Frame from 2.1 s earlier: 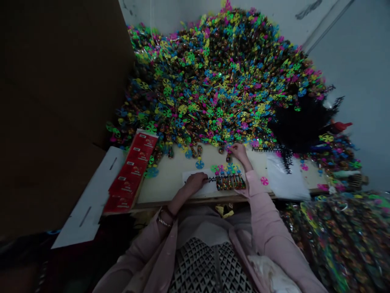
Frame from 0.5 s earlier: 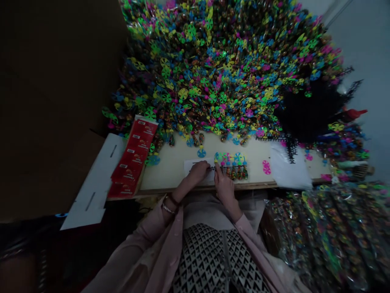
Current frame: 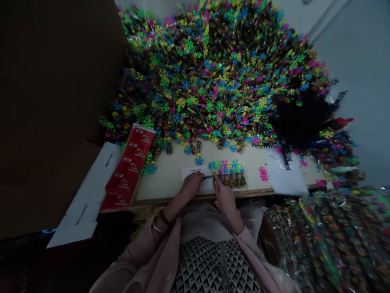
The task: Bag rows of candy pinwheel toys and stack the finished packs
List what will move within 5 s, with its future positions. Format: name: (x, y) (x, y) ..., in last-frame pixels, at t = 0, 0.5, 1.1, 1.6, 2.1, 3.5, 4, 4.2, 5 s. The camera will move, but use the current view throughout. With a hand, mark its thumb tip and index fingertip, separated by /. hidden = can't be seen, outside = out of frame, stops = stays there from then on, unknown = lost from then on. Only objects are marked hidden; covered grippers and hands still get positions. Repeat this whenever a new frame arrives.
candy pinwheel toy: hidden hidden hidden (234, 136) (215, 173) hidden hidden hidden hidden
right hand: (215, 184)/(215, 175) (240, 120)/(243, 116) (255, 141)/(250, 137) (233, 139)/(238, 129) (211, 183)/(208, 177) (214, 168)/(202, 166) (203, 190)/(200, 175) (214, 165)/(213, 159) (199, 189)/(194, 183)

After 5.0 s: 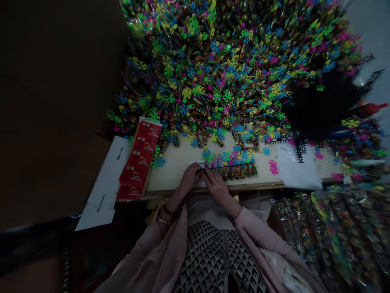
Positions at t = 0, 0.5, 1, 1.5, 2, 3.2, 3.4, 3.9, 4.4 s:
candy pinwheel toy: hidden (223, 137) (208, 169) (204, 166) hidden hidden hidden hidden hidden
candy pinwheel toy: hidden hidden hidden hidden hidden (229, 123) (224, 133) (209, 159) hidden
left hand: (203, 171)/(205, 173) (202, 171)/(204, 171) (204, 169)/(205, 169) (201, 169)/(203, 170) (200, 168)/(203, 167) (228, 127)/(233, 126) (225, 136)/(228, 134) (221, 168)/(221, 167) (249, 138)/(255, 133)
right hand: (207, 183)/(201, 177) (223, 139)/(225, 137) (213, 173)/(214, 164) (203, 179)/(202, 169) (265, 167)/(260, 161) (215, 162)/(213, 162) (205, 166)/(204, 165) (266, 153)/(264, 151) (262, 149)/(264, 151)

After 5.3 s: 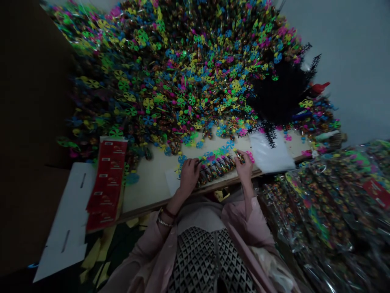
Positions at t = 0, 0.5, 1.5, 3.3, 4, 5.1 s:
candy pinwheel toy: (238, 156) (229, 160) (223, 165) hidden hidden hidden
candy pinwheel toy: hidden hidden hidden (210, 133) (194, 168) hidden
left hand: (200, 164)/(200, 161) (204, 163)/(206, 167) (224, 173)/(224, 168) (208, 136)/(210, 136) (199, 169)/(198, 162) (183, 173)/(186, 168)
right hand: (238, 157)/(237, 151) (234, 171)/(229, 156) (225, 174)/(224, 169) (235, 152)/(235, 147) (225, 171)/(220, 161) (223, 175)/(222, 166)

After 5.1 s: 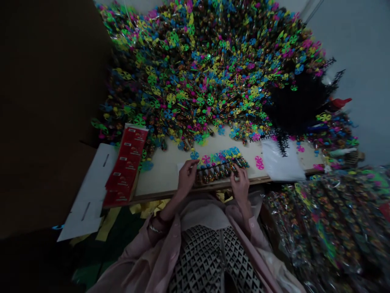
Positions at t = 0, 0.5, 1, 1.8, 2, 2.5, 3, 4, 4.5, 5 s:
candy pinwheel toy: hidden hidden (188, 142) (189, 159) (194, 167) hidden hidden hidden hidden hidden
candy pinwheel toy: hidden hidden (206, 138) (244, 152) (229, 164) hidden hidden hidden hidden hidden
left hand: (196, 165)/(199, 162) (189, 156)/(193, 153) (187, 143)/(192, 141) (192, 160)/(193, 153) (204, 170)/(204, 159) (211, 173)/(213, 161) (216, 177)/(222, 166) (216, 176)/(221, 170) (193, 143)/(200, 139) (197, 152)/(205, 149)
right hand: (233, 174)/(233, 165) (228, 175)/(228, 167) (210, 141)/(206, 140) (241, 151)/(240, 147) (230, 172)/(225, 163) (223, 178)/(216, 168) (223, 181)/(220, 168) (238, 155)/(235, 151) (225, 140)/(222, 136) (218, 134)/(212, 132)

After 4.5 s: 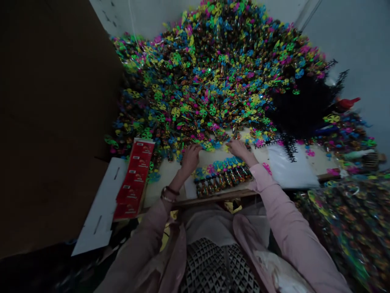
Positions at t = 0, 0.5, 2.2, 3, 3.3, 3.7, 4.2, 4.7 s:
candy pinwheel toy: hidden hidden hidden (224, 153) (242, 166) (237, 179) hidden hidden
left hand: (198, 153)/(205, 148) (203, 161)/(210, 158) (200, 136)/(202, 134) (213, 183)/(209, 170) (212, 183)/(209, 171) (212, 186)/(210, 173) (186, 181)/(191, 173) (195, 188)/(204, 179)
right hand: (230, 148)/(226, 144) (222, 143)/(217, 141) unknown

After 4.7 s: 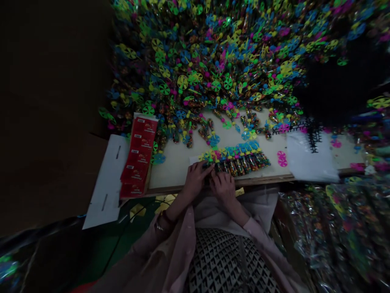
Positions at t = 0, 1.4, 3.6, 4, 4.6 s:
black strip with row of candy pinwheel toys: (235, 163) (233, 167) hidden (257, 169) (253, 163)
clear plastic bag: hidden hidden (332, 163) (345, 164) (345, 228)
left hand: (203, 174)/(214, 165) (206, 173)/(203, 162) unknown
right hand: (211, 181)/(211, 174) (264, 158)/(261, 154) (318, 175)/(319, 175) (338, 172)/(333, 172) (380, 232)/(366, 221)

